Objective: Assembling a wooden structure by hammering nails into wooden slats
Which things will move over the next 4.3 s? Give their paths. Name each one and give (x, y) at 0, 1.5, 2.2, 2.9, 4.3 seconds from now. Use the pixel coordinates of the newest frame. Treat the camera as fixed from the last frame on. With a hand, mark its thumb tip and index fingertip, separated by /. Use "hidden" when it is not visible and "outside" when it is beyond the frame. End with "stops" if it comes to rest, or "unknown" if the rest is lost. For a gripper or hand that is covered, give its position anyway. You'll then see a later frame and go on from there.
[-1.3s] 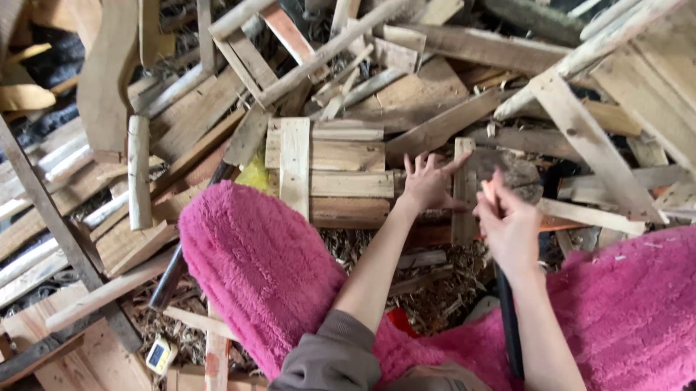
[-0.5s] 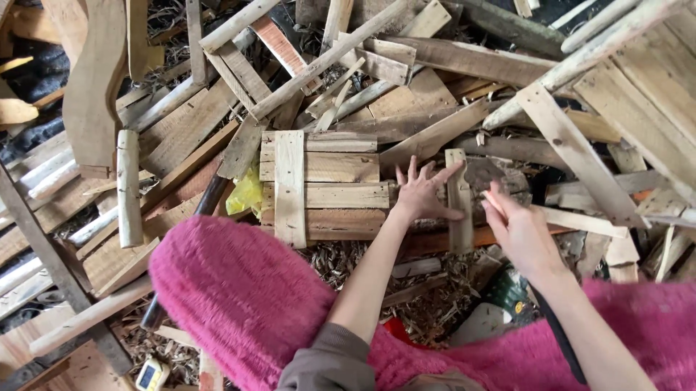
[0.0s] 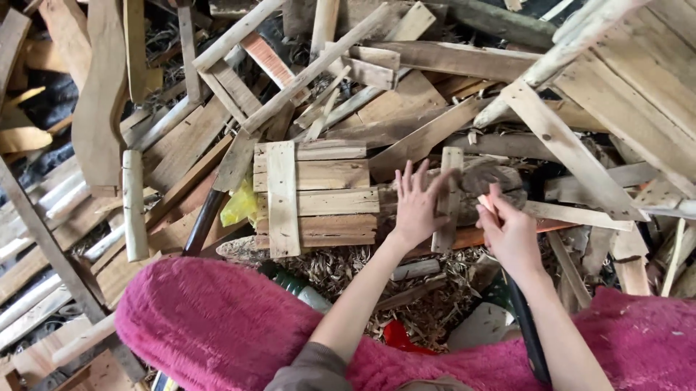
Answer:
claw hammer with black grip: (505, 258) (504, 252) (489, 260) (500, 251) (480, 256)
short narrow wooden slat: (448, 200) (436, 197) (431, 196) stops
left hand: (449, 219)/(445, 172) (426, 218)/(432, 236) stops
right hand: (480, 209)/(484, 196) (480, 203)/(481, 186) (464, 208)/(464, 186) (477, 206)/(477, 191) (454, 212)/(457, 195)

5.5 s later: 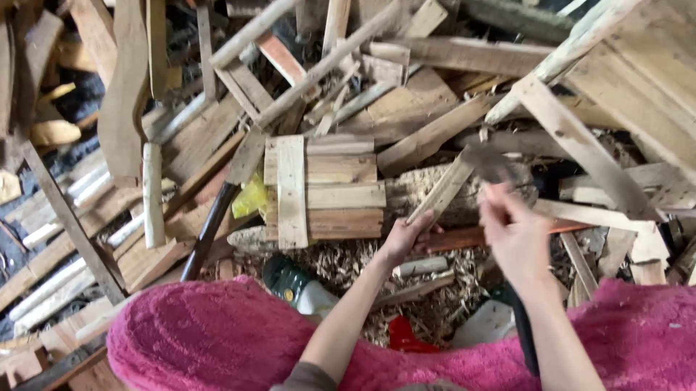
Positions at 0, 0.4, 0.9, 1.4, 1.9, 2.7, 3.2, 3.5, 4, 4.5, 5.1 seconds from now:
claw hammer with black grip: (511, 255) (490, 254) (495, 254) (510, 245) (505, 247) (497, 254) (495, 263) (514, 248) (499, 247) (489, 246) (504, 232)
short narrow wooden slat: (445, 190) (444, 185) (447, 186) (437, 180) (419, 169) (436, 189) (436, 193) (439, 186) (350, 179) (350, 188) (351, 190)
left hand: (432, 213)/(438, 230) (435, 208)/(437, 226) (433, 206)/(441, 224) (415, 191)/(424, 205) (392, 199)/(382, 231) (424, 204)/(432, 223) (426, 207)/(431, 226) (425, 202)/(437, 221) (353, 199)/(369, 212) (349, 212)/(363, 220) (346, 216)/(376, 235)
right hand: (485, 202)/(481, 187) (459, 211)/(458, 193) (472, 204)/(470, 186) (489, 183)/(497, 169) (485, 187)/(497, 160) (472, 205)/(476, 179) (467, 211)/(471, 182) (502, 195)/(515, 169) (490, 198)/(497, 170) (480, 203)/(484, 165) (505, 200)/(517, 170)

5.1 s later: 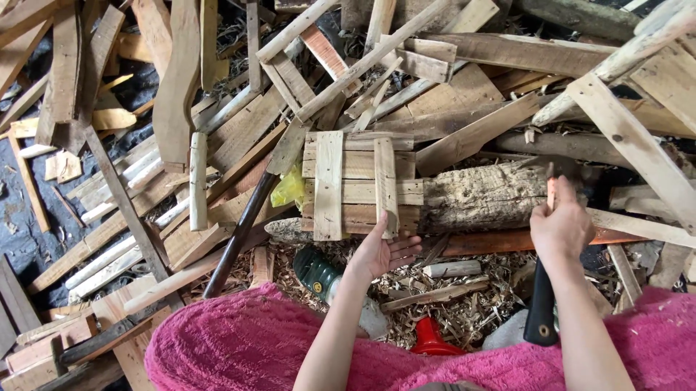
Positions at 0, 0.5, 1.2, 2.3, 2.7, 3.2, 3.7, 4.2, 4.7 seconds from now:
claw hammer with black grip: (547, 241) (533, 234) (535, 237) (532, 225) stops
short narrow wooden slat: (385, 187) (385, 186) (385, 190) (383, 188) (391, 200) (429, 213) (433, 216) (437, 218) (440, 216)
small slatted wooden panel: (361, 185) (361, 185) (361, 185) (361, 184) (372, 195) (407, 195) (416, 194) stops
left hand: (379, 212)/(407, 234) (380, 214)/(385, 224) (380, 217)/(386, 225) (379, 218)/(385, 219) (383, 227)/(386, 226) (419, 242)/(412, 239) (418, 240)/(415, 235) (422, 255)/(415, 241) (406, 241)/(414, 237)
right hand: (548, 208)/(565, 177) (538, 216)/(562, 175) (531, 211)/(567, 175) (525, 215)/(567, 179) (443, 197)/(441, 194) (451, 220)/(453, 200) (469, 213)/(467, 214) (467, 211)/(479, 216) (465, 211)/(481, 216)

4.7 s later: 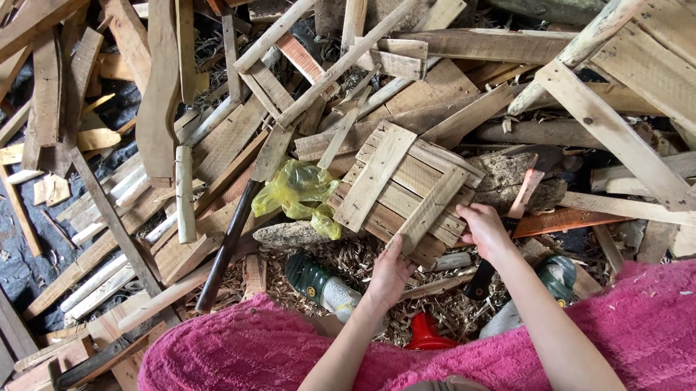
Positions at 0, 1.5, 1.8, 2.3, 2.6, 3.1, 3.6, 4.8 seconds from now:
left hand: (398, 238)/(406, 233) (397, 239)/(403, 250) (397, 240)/(402, 253) (394, 231)/(398, 249) (398, 228)/(402, 246) (400, 233)/(403, 248) (401, 233)/(404, 248) (393, 245)/(393, 262)
right hand: (455, 204)/(473, 208) (457, 202)/(473, 205) (457, 202)/(473, 205) (459, 203)/(473, 205) (457, 202)/(473, 205) (477, 197)/(484, 204) (482, 204)/(463, 168) (481, 203)/(454, 186)

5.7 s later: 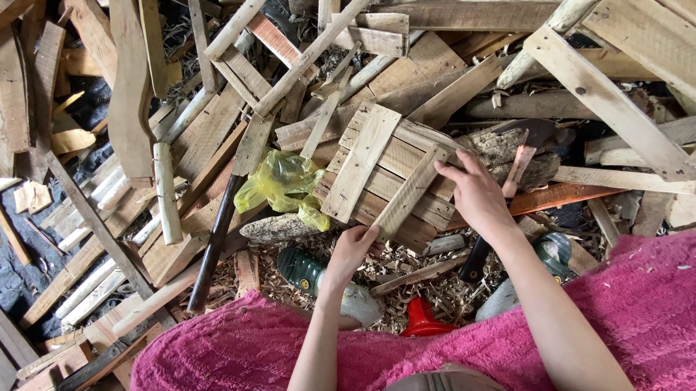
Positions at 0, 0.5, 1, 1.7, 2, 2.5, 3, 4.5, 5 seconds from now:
claw hammer with black grip: (508, 194) (508, 194) (508, 194) (508, 194) (508, 194) (508, 194) (513, 192) (481, 231) (482, 239)
short narrow wooden slat: (410, 194) (414, 191) (416, 187) (419, 187) (419, 185) (424, 181) (429, 178) stops
left hand: (376, 228)/(379, 237) (378, 225)/(384, 230) (379, 223)/(385, 227) (388, 223)/(381, 228) (403, 218)/(395, 186) (415, 214)/(414, 180) (400, 215)/(414, 175) (412, 204)/(418, 159) (409, 200)/(420, 165)
right hand: (463, 185)/(439, 165) (465, 183)/(442, 153) (467, 175)/(456, 129) (475, 180)/(451, 157) (470, 179)/(450, 157) (470, 180)/(451, 150) (490, 201)/(513, 197) (468, 228)/(463, 192) (464, 232)/(461, 195)

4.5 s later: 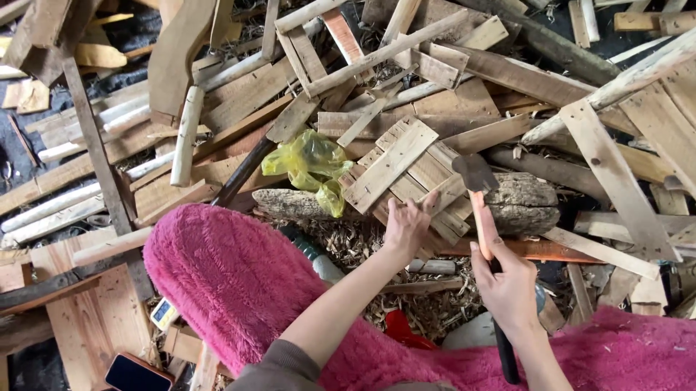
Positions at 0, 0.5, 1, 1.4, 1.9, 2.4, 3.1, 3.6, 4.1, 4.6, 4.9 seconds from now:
claw hammer with black grip: (489, 252) (486, 261) (477, 270) (491, 254) (518, 248) (476, 271) (494, 250) (494, 254) (482, 262) (492, 260) (514, 258)
short narrow wooden slat: (440, 197) (438, 200) (435, 204) (445, 199) (441, 196) (440, 198) (448, 188) (446, 188) (446, 181) (447, 185) (446, 187)
left hand: (413, 224)/(432, 185) (414, 219)/(432, 192) (420, 218)/(432, 188) (417, 222)/(434, 194) (409, 224)/(430, 195) (409, 214)/(417, 205) (425, 203)/(430, 194) (421, 202)/(431, 188) (420, 208)/(427, 195) (415, 207)/(428, 190) (418, 204)/(431, 190)
right hand: (473, 250)/(479, 217) (467, 254)/(473, 221) (464, 259)/(461, 238) (477, 245)/(491, 209) (509, 232)/(520, 206) (464, 257)/(465, 226) (486, 239)/(490, 227) (488, 238)/(490, 231) (474, 243)/(475, 235) (481, 239)/(480, 230) (497, 227)/(503, 233)

